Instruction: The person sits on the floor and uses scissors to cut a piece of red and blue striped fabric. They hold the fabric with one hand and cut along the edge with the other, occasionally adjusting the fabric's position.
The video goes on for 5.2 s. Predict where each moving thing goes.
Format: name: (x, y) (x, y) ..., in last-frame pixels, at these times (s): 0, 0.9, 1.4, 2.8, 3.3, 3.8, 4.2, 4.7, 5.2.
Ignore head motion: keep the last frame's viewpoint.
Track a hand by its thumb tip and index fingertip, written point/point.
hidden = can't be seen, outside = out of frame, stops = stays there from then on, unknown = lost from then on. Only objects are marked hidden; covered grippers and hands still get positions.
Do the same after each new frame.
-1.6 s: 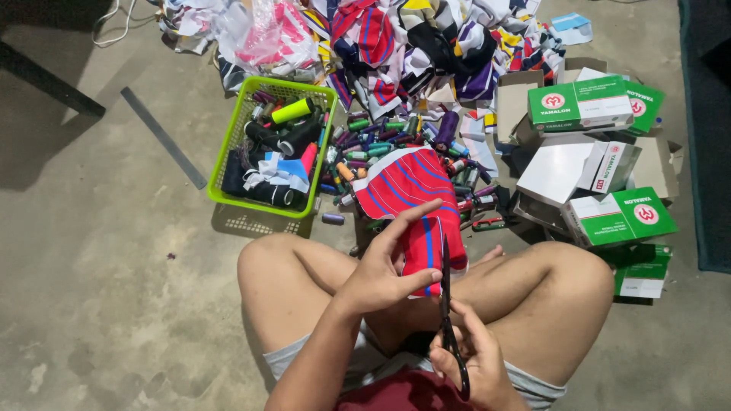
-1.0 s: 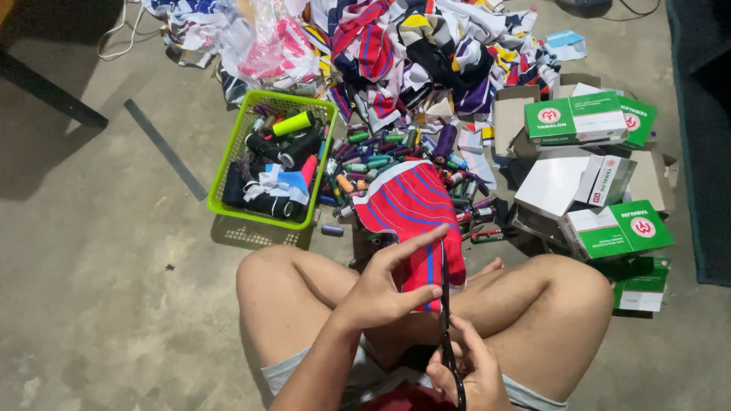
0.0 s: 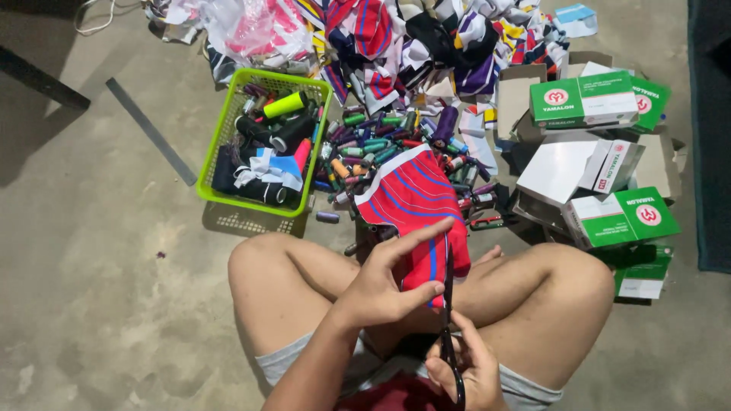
red and blue striped fabric: (423, 213) (423, 231) (423, 242) (425, 198) (404, 227) (398, 210) (394, 209) (398, 228) (402, 240)
black scissors: (448, 326) (449, 337) (449, 338) (519, 192) (450, 243) (463, 281) (438, 306) (431, 327) (430, 328)
left hand: (444, 286)/(449, 222) (448, 303)/(451, 234) (448, 312)/(452, 240) (396, 207)/(414, 185) (393, 265)/(403, 254) (389, 251)/(403, 213) (386, 237)/(394, 203) (401, 255)/(396, 199) (413, 270)/(408, 208)
right hand: (430, 365)/(450, 311) (427, 373)/(448, 319) (426, 373)/(448, 323) (489, 218)/(522, 183) (448, 275)/(458, 244) (449, 302)/(456, 272) (427, 333)/(426, 294) (426, 362)/(414, 319) (419, 365)/(416, 310)

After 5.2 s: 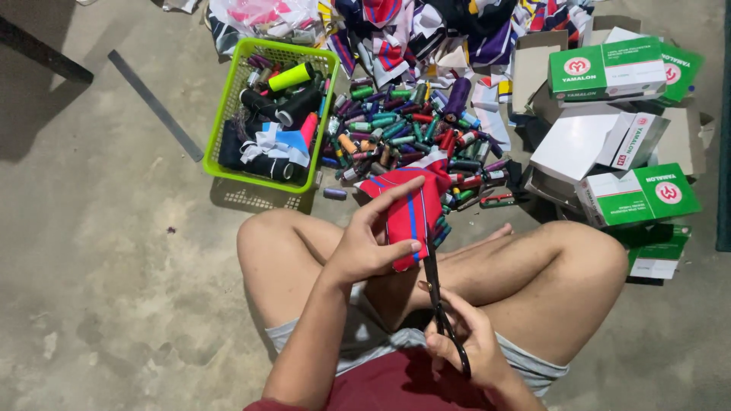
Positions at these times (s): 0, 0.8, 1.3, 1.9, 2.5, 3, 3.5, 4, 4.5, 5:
red and blue striped fabric: (411, 213) (421, 226) (424, 228) (426, 228) (427, 227) (429, 235) stops
left hand: (422, 244)/(418, 181) (433, 259)/(431, 189) (436, 266)/(435, 196) (440, 272)/(440, 200) (437, 256)/(442, 196) (443, 263)/(440, 196) (446, 271)/(443, 197) (447, 272)/(447, 199) stops
right hand: (426, 339)/(424, 285) (429, 349)/(430, 285) (429, 348)/(436, 290) (424, 347)/(431, 294) (427, 346)/(440, 293) (429, 356)/(434, 294) (422, 351)/(439, 296) (422, 346)/(442, 297) (422, 346)/(444, 298) (420, 342)/(437, 296)

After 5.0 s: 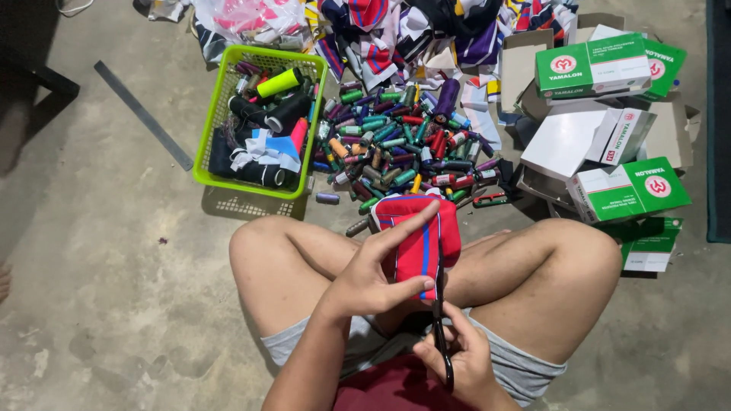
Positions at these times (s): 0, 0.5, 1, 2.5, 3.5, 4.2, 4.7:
red and blue striped fabric: (419, 243) (416, 247) (418, 227) (409, 231) (413, 241) stops
black scissors: (440, 315) (473, 268) (467, 205) (446, 319) (444, 315) (443, 312) (442, 309)
left hand: (435, 281)/(434, 205) (419, 291)/(428, 209) (402, 211)/(411, 188) (423, 257)/(415, 193) (428, 276)/(421, 196) stops
right hand: (417, 348)/(433, 300) (444, 286)/(474, 252) (462, 238)/(471, 197) (437, 358)/(431, 309) (429, 355)/(436, 302) (424, 348)/(434, 301) (423, 345)/(431, 299)

